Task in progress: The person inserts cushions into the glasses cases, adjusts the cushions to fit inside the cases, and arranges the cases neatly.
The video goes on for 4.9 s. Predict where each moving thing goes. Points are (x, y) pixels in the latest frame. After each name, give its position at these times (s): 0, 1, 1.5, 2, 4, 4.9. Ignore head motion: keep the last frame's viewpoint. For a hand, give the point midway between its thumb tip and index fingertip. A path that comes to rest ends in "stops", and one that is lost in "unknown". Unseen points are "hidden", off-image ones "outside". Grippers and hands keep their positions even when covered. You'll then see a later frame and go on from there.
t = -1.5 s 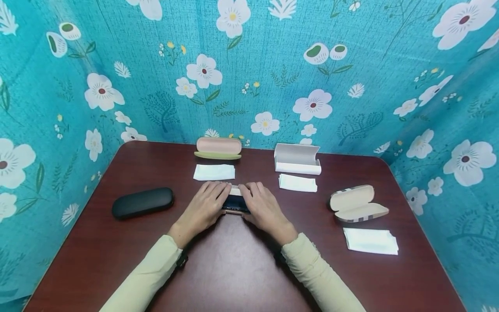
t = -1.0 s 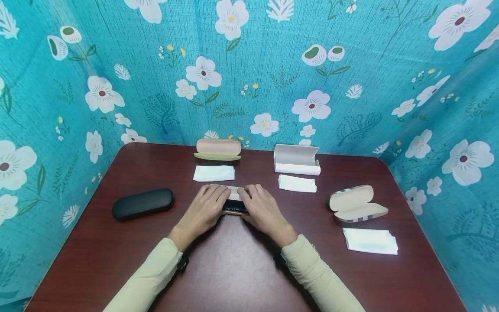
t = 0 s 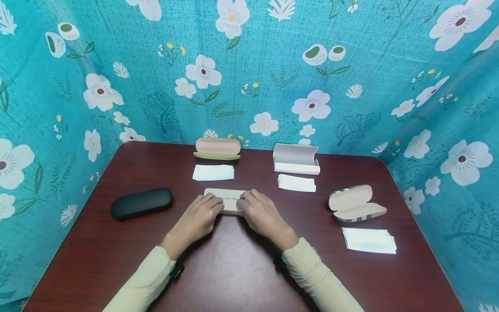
left hand: (222, 208) (219, 206) (204, 193) (203, 188) (197, 177) (201, 174)
right hand: (244, 208) (239, 206) (244, 191) (244, 182) (237, 174) (237, 172)

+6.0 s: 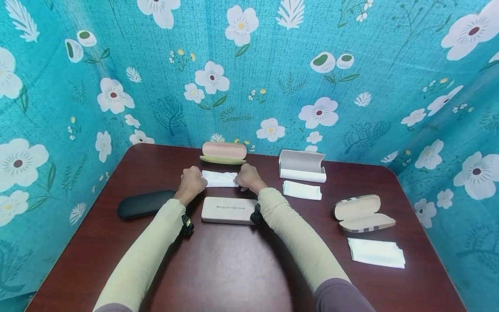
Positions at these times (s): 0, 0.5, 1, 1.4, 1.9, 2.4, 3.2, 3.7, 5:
white folded cloth cushion: (220, 179) (218, 178) (220, 169) (220, 160) (221, 154) (222, 149) (223, 145) (223, 151) (225, 157)
left hand: (204, 181) (201, 180) (204, 169) (203, 159) (205, 154) (206, 149) (208, 142) (209, 151) (208, 160)
right hand: (243, 180) (242, 180) (244, 171) (243, 164) (243, 157) (244, 153) (243, 150) (244, 155) (247, 159)

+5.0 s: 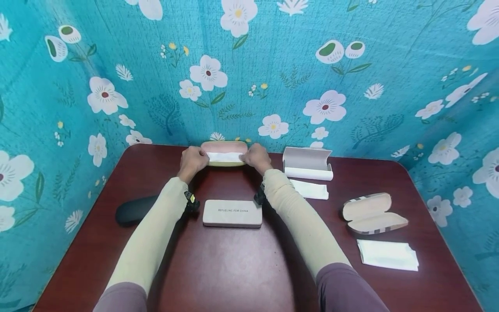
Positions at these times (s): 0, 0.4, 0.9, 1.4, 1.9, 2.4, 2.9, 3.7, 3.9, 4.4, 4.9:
green glasses case with pink lining: (225, 153) (225, 153) (223, 152) (224, 152) (225, 152) (223, 156) (222, 159) (220, 164) stops
left hand: (208, 160) (205, 160) (205, 147) (219, 144) (223, 151) (222, 155) (222, 156) (216, 164) (212, 168) (217, 169) (228, 171)
right hand: (248, 159) (248, 160) (249, 145) (238, 147) (233, 152) (231, 156) (232, 158) (233, 165) (233, 169) (236, 167) (240, 170)

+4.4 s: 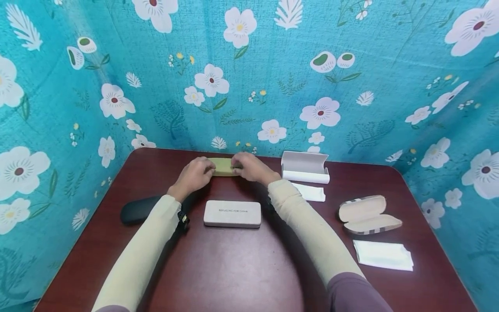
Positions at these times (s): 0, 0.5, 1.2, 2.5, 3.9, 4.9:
left hand: (218, 170) (228, 172) (245, 185) (275, 194) (292, 190) (293, 192)
right hand: (236, 168) (240, 171) (255, 186) (303, 188) (329, 194) (323, 192)

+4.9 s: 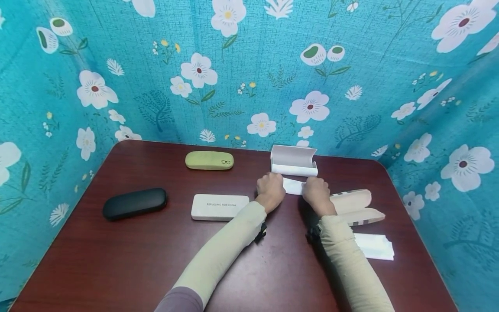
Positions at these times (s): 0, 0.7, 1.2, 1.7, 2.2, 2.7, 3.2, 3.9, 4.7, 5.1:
white folded cloth cushion: (293, 186) (295, 187) (294, 188) (292, 187) (290, 190) (290, 188) (290, 185) (292, 177) (293, 169) (295, 166)
left hand: (282, 186) (283, 187) (281, 188) (281, 189) (279, 190) (278, 189) (277, 185) (278, 178) (279, 169) (281, 167)
right hand: (312, 186) (312, 189) (311, 189) (310, 194) (311, 193) (311, 191) (311, 185) (313, 177) (314, 169) (315, 166)

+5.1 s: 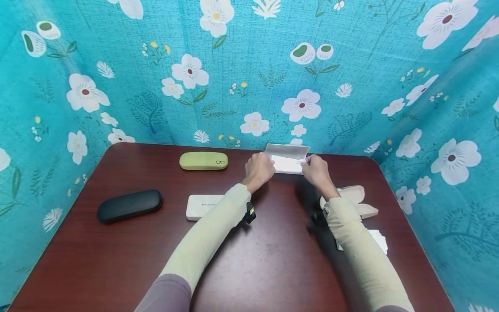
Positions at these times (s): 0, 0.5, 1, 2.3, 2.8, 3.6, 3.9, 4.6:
left hand: (274, 165) (273, 163) (276, 161) (275, 161) (275, 161) (276, 160) (274, 158) (282, 151)
right hand: (309, 164) (306, 161) (307, 159) (306, 158) (305, 157) (304, 161) (300, 167) (299, 159)

